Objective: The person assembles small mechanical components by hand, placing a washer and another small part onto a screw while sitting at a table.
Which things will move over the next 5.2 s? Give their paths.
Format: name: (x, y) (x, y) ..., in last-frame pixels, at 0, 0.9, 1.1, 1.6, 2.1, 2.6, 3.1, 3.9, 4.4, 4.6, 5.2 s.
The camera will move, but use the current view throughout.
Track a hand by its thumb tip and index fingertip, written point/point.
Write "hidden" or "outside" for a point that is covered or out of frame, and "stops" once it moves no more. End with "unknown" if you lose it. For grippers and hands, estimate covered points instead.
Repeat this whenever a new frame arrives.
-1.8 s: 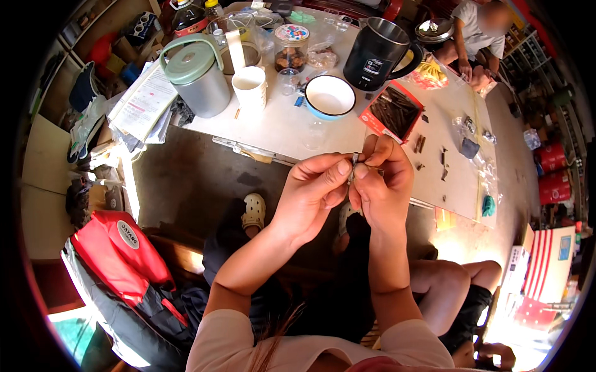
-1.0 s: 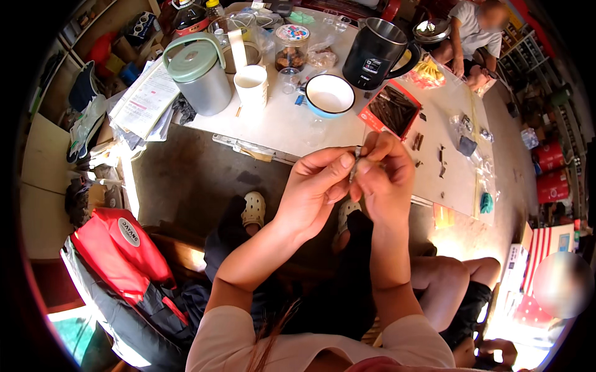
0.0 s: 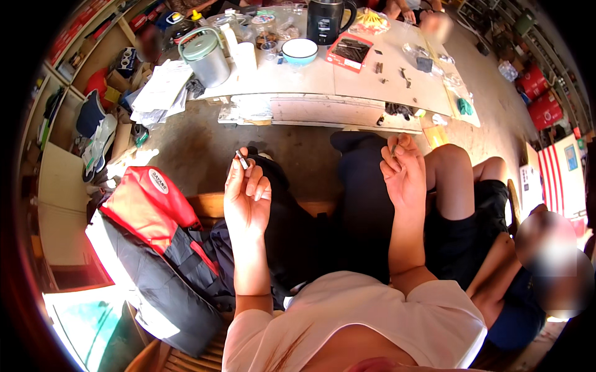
small silver metal part: (242, 160) (295, 147) (312, 126) (309, 102) (305, 114) (307, 126) (309, 127) stops
small dark flat piece: hidden (423, 154) (377, 127) (314, 114) (310, 121) (311, 134) (311, 134) (318, 132) stops
left hand: (232, 163)/(244, 150) (284, 151)/(301, 138) (302, 128)/(317, 118) (299, 105)/(310, 97) (298, 120)/(302, 112) (297, 130)/(302, 124) (301, 131)/(306, 124) (306, 131)/(312, 124) stops
right hand: (398, 149)/(405, 150) (427, 153)/(429, 153) (382, 125)/(390, 123) (315, 116)/(324, 106) (309, 122)/(320, 113) (310, 134)/(322, 127) (310, 134)/(323, 129) (315, 135)/(328, 128) stops

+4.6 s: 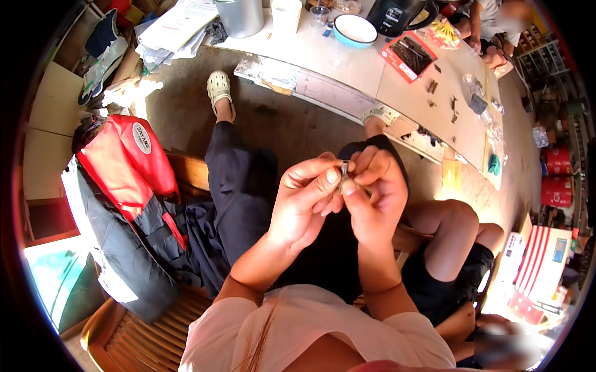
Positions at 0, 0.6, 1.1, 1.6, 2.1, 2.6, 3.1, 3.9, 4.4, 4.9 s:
small silver metal part: (345, 171) (343, 170) (342, 170) (337, 164) (335, 159) (335, 157) (337, 159) (330, 168) (335, 169) (338, 161)
small dark flat piece: (346, 182) (345, 183) (344, 182) (340, 174) (344, 166) (346, 163) (347, 165) (365, 174) (362, 172) (347, 169)
left hand: (331, 173)/(344, 165) (329, 170)/(344, 165) (329, 171)/(344, 165) (325, 163)/(341, 159) (322, 161)/(337, 156) (321, 164)/(338, 156) (325, 162)/(340, 154) (312, 167)/(333, 159) (323, 169)/(336, 157) (323, 161)/(341, 154)
right hand: (341, 183)/(363, 182) (340, 185)/(360, 183) (340, 183)/(361, 184) (334, 181)/(354, 178) (334, 172)/(354, 169) (335, 163)/(357, 166) (336, 166)/(356, 168) (378, 167)/(364, 165) (371, 166)/(361, 162) (354, 171)/(353, 158)

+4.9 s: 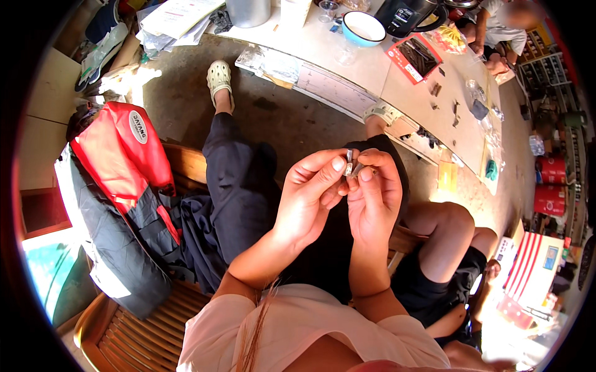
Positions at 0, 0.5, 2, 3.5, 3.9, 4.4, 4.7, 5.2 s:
small silver metal part: (349, 161) (352, 161) (351, 169) (350, 164) (346, 169) (342, 172) (342, 172) (346, 164)
small dark flat piece: (358, 170) (361, 170) (357, 178) (359, 170) (354, 178) (345, 182) (345, 183) (360, 194)
left hand: (335, 160)/(351, 154) (341, 161)/(353, 153) (340, 170)/(352, 165) (338, 171)/(351, 165) (335, 171)/(347, 167) (332, 170)/(348, 166) (331, 175)/(344, 169) (335, 161)/(351, 158)
right hand: (365, 172)/(364, 158) (360, 175)/(370, 163) (347, 181)/(364, 177) (349, 172)/(368, 170) (345, 181)/(361, 178) (339, 184)/(356, 181) (340, 185)/(357, 183) (362, 174)/(371, 168)

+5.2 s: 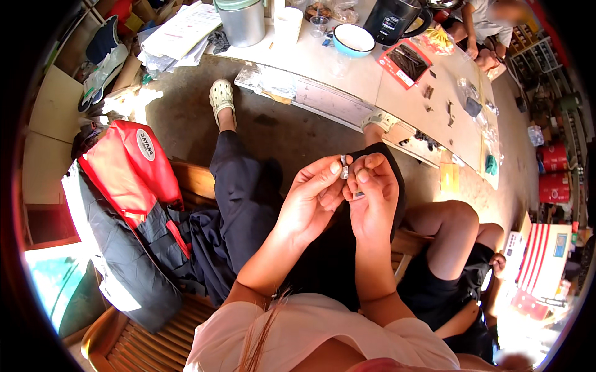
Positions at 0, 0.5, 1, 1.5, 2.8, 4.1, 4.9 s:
small silver metal part: (345, 166) (348, 167) (353, 176) (345, 173) (339, 166) (345, 174) (348, 173)
small dark flat piece: (359, 193) (354, 194) (363, 184) (357, 182) (350, 171) (352, 183) (353, 183)
left hand: (334, 164)/(348, 161) (339, 165)/(351, 159) (345, 180)/(354, 174) (334, 174)/(349, 172) (328, 171)/(338, 165) (334, 172)/(347, 168) (337, 173)/(347, 169)
right hand: (360, 174)/(368, 168) (355, 181)/(366, 175) (355, 184)/(370, 184) (352, 185)/(366, 183) (342, 172)/(354, 173) (344, 184)/(356, 184) (345, 184)/(358, 187)

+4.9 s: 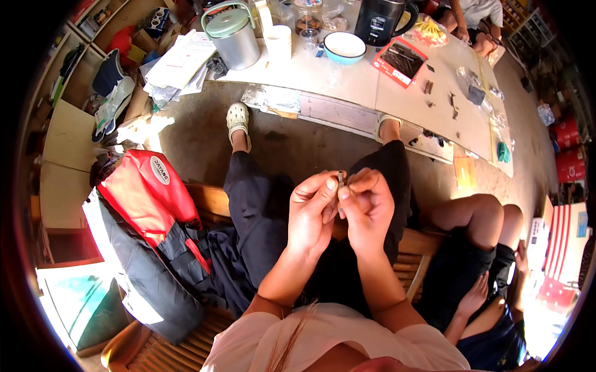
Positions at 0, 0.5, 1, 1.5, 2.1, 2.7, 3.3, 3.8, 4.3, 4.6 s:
small dark flat piece: (348, 188) (367, 189) (368, 184) (360, 196) (355, 196) (350, 187) (356, 189) (354, 188) (350, 190) (346, 188)
right hand: (340, 190)/(353, 191) (375, 175)/(380, 167) (368, 186)/(372, 184) (362, 198)/(366, 190) (352, 197)/(360, 189) (348, 192)/(356, 191) (348, 192)/(360, 197) (346, 189)/(359, 196) (345, 191)/(356, 197) (342, 190)/(353, 196)

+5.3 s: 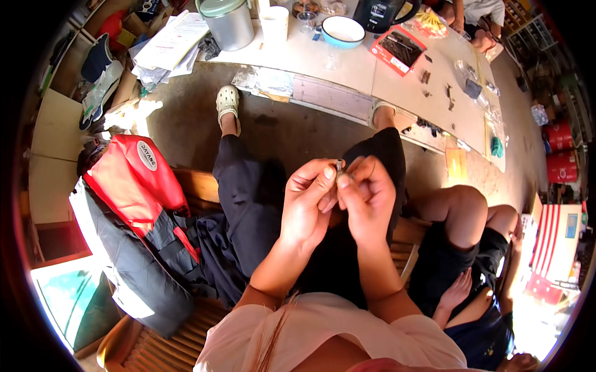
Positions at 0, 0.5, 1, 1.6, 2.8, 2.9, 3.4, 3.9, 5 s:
small silver metal part: (339, 167) (336, 165) (337, 165) (335, 163) (351, 164) (349, 163) (336, 163) (334, 163) (341, 167)
small dark flat piece: (344, 175) (345, 170) (347, 164) (341, 172) (360, 171) (361, 169) (349, 177) stops
left hand: (328, 168)/(340, 164) (327, 166)/(339, 162) (327, 165)/(338, 162) (324, 163)/(338, 159) (338, 168)/(347, 156) (337, 168)/(344, 156) (324, 165)/(330, 151) (323, 167)/(330, 154) (328, 168)/(339, 160)
right hand: (339, 179)/(351, 185) (339, 176)/(352, 182) (340, 168)/(353, 175) (336, 176)/(349, 183) (359, 175)/(368, 166) (359, 175)/(367, 166) (352, 180)/(357, 171) stops

